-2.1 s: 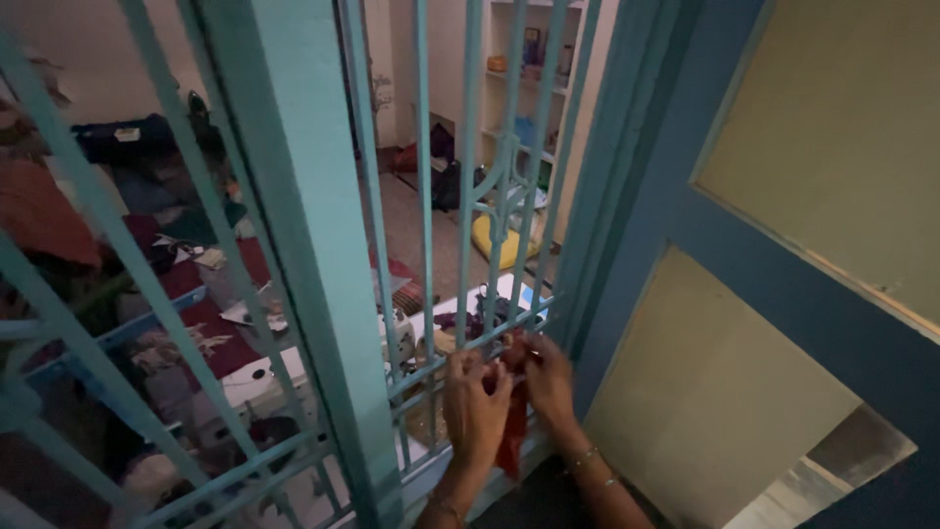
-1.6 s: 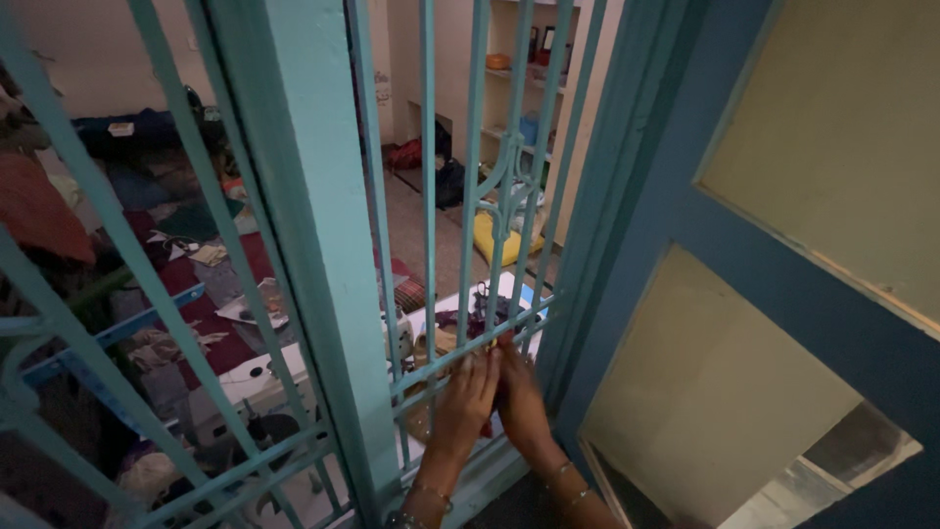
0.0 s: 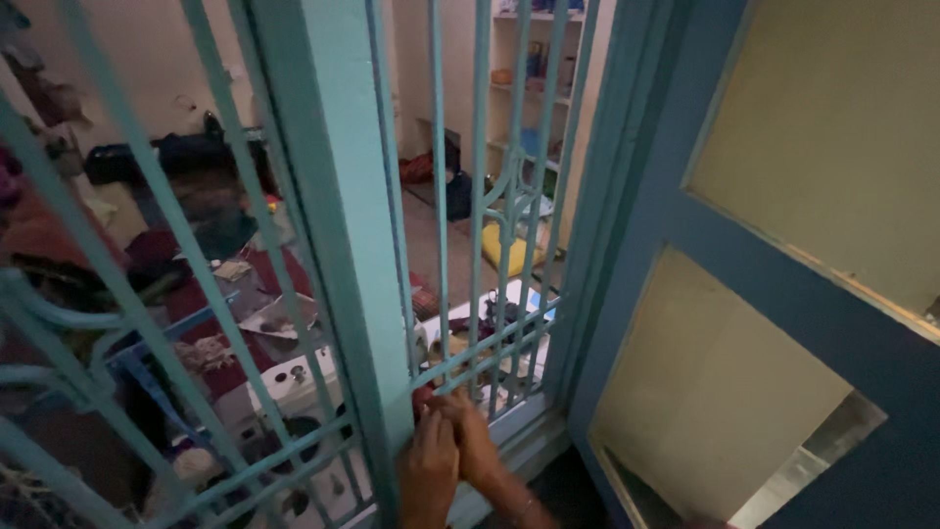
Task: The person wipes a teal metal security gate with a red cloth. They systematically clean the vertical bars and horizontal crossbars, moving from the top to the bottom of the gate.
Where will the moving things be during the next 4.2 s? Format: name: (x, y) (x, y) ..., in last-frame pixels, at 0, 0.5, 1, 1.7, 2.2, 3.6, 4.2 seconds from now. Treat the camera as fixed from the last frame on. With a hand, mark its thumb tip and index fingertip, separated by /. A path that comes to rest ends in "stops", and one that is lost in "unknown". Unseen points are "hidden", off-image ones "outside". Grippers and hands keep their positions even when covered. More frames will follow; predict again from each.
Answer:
red cloth: (425, 400) (440, 377) (429, 376) (461, 375) (472, 374) (472, 420) (439, 385)
left hand: (447, 436)/(444, 424) (459, 417)/(459, 397) (453, 402)/(457, 381) (467, 410)/(468, 386) (468, 397)/(468, 382) (472, 444)/(468, 432) (464, 445)/(436, 413)
right hand: (432, 427)/(428, 410) (449, 406)/(442, 389) (455, 406)/(442, 378) (467, 412)/(460, 383) (479, 404)/(471, 377) (471, 422)/(475, 421) (442, 401)/(443, 392)

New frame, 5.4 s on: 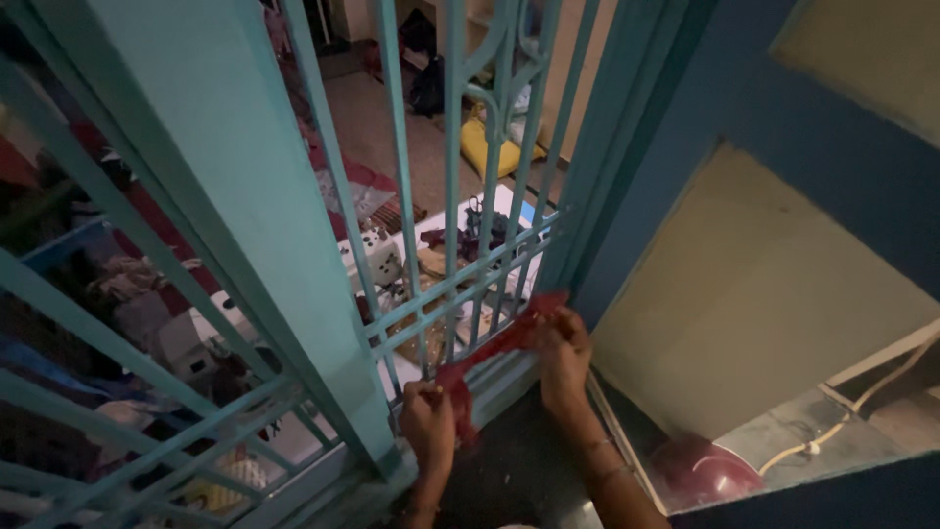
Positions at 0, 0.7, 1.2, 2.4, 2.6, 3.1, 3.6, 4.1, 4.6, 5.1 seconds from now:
red cloth: (488, 354) (466, 305) (464, 349) (475, 349) (484, 346) (513, 286) (509, 286) (502, 325) (500, 332) (525, 288)
left hand: (442, 381)/(432, 383) (462, 333)/(452, 317) (466, 370)/(467, 365) (478, 379)/(480, 374) (484, 370)/(486, 356) (514, 306)/(508, 283) (512, 305)/(497, 274) (506, 337)/(511, 315) (505, 360)/(503, 330) (531, 302)/(530, 282)
right hand: (547, 320)/(551, 307) (456, 315)/(463, 300) (475, 359)/(474, 341) (492, 359)/(486, 345) (500, 343)/(497, 340) (519, 286)/(517, 281) (512, 283)/(510, 280) (511, 330)/(507, 314) (524, 330)/(529, 319) (534, 289)/(536, 271)

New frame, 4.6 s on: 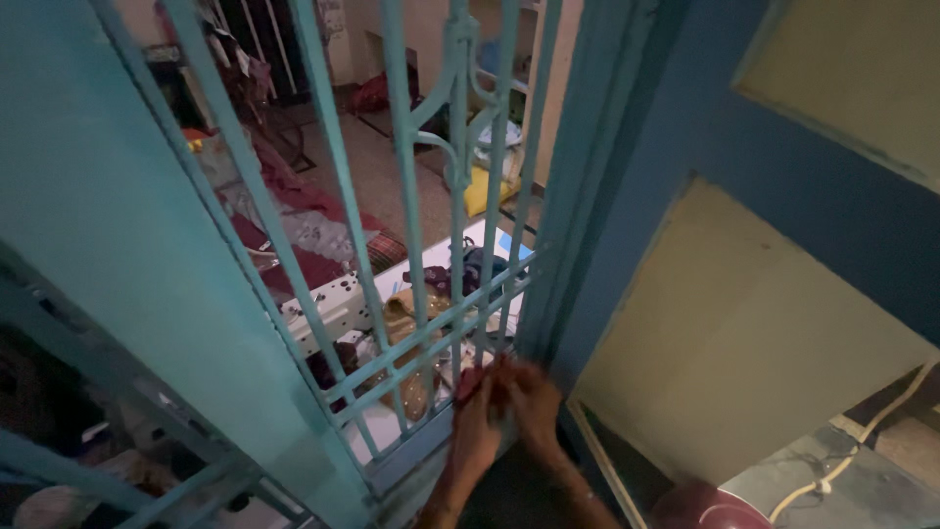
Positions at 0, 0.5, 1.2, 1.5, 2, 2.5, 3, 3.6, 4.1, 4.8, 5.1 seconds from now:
red cloth: (482, 381) (506, 332) (464, 413) (440, 460) (470, 312) hidden hidden hidden hidden hidden outside
left hand: (489, 411)/(485, 378) (512, 348)/(511, 325) (485, 424)/(474, 399) (467, 437)/(456, 423) (478, 317)/(459, 309) unknown
right hand: (507, 378)/(512, 365) (515, 333)/(517, 314) (477, 408)/(463, 419) (444, 450)/(449, 448) (489, 286)/(494, 284) unknown

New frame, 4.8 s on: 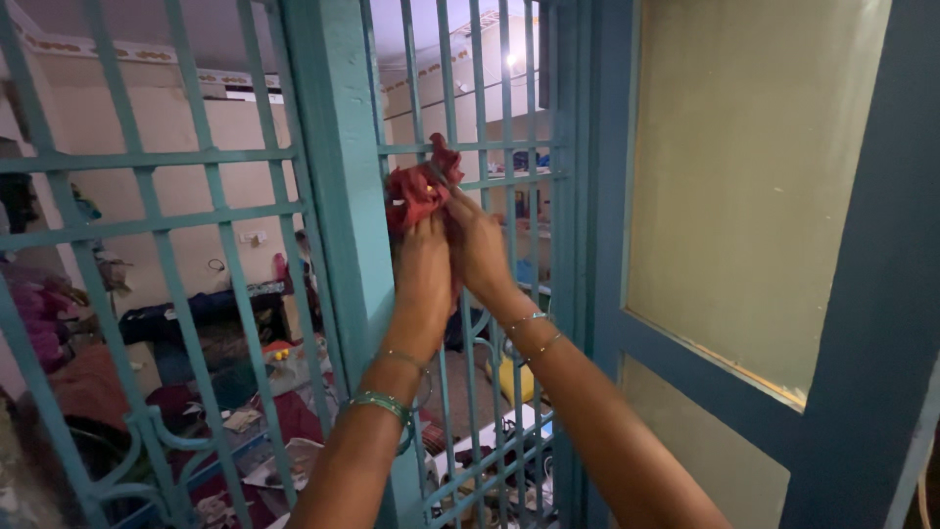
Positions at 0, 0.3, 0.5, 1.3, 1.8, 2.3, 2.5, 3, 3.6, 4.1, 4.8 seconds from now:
red cloth: (421, 188) (420, 230) (431, 261) (496, 259) (424, 202) (438, 276) (445, 308) (446, 353) (449, 395) (451, 438) (457, 459)
left hand: (440, 242)/(438, 206) (438, 268)/(439, 245) (447, 303)/(442, 278) (467, 260)/(468, 265) (445, 221)/(435, 189) (444, 282)/(439, 283) (448, 320)/(439, 313) (446, 366)/(432, 346) (449, 406)/(439, 388) (452, 441)/(453, 446) (453, 473)/(447, 470)
right hand: (444, 223)/(437, 187) (443, 257)/(443, 253) (462, 284)/(454, 264) (530, 218)/(544, 217) (439, 237)/(443, 201) (439, 286)/(442, 283) (444, 323)/(449, 323) (448, 372)/(454, 356) (447, 408)/(453, 390) (453, 449)/(450, 436) (463, 484)/(465, 469)

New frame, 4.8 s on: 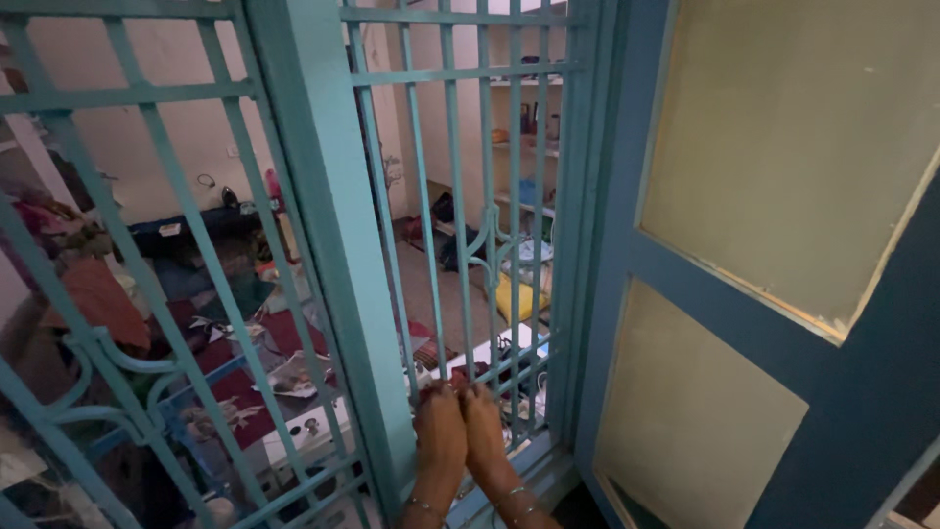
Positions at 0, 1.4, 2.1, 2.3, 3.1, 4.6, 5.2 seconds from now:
red cloth: (449, 385) (468, 240) (469, 259) (477, 263) (485, 274) (491, 106) (489, 210)
left hand: (446, 399)/(439, 395) (452, 254)/(456, 246) (460, 273)/(459, 274) (466, 274)/(462, 275) (461, 276)/(457, 258) (490, 120)/(483, 139) (491, 226)/(492, 234)
right hand: (455, 410)/(457, 395) (488, 263)/(476, 243) (473, 279)/(473, 260) (473, 286)/(480, 265) (500, 280)/(496, 272) (501, 108)/(502, 97) (507, 221)/(500, 223)

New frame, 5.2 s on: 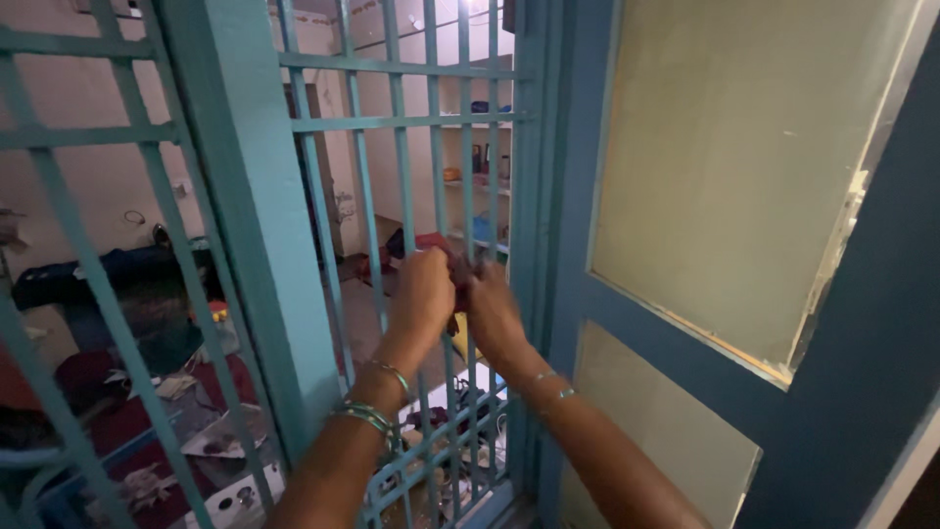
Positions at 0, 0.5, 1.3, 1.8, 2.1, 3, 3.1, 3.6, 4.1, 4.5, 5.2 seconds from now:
red cloth: (445, 260) (433, 272) (433, 301) (444, 330) (443, 321) (434, 333) (432, 331) (436, 351) (436, 357) (435, 354) (441, 329)
left hand: (448, 276)/(449, 284) (450, 330)/(448, 320) (428, 334)/(424, 321) (438, 356)/(418, 329) (424, 336)/(413, 323) (428, 357)/(425, 350) (430, 363)/(421, 347) (421, 356)/(417, 350) (430, 361)/(416, 359) (423, 361)/(417, 362) (433, 328)/(428, 341)
right hand: (463, 271)/(456, 272) (461, 359)/(450, 336) (446, 322)/(445, 312) (477, 357)/(465, 345) (472, 306)/(468, 301) (448, 322)/(438, 297) (448, 318)/(433, 293) (451, 350)/(454, 326) (440, 378)/(443, 358) (454, 370)/(447, 347) (463, 322)/(457, 317)

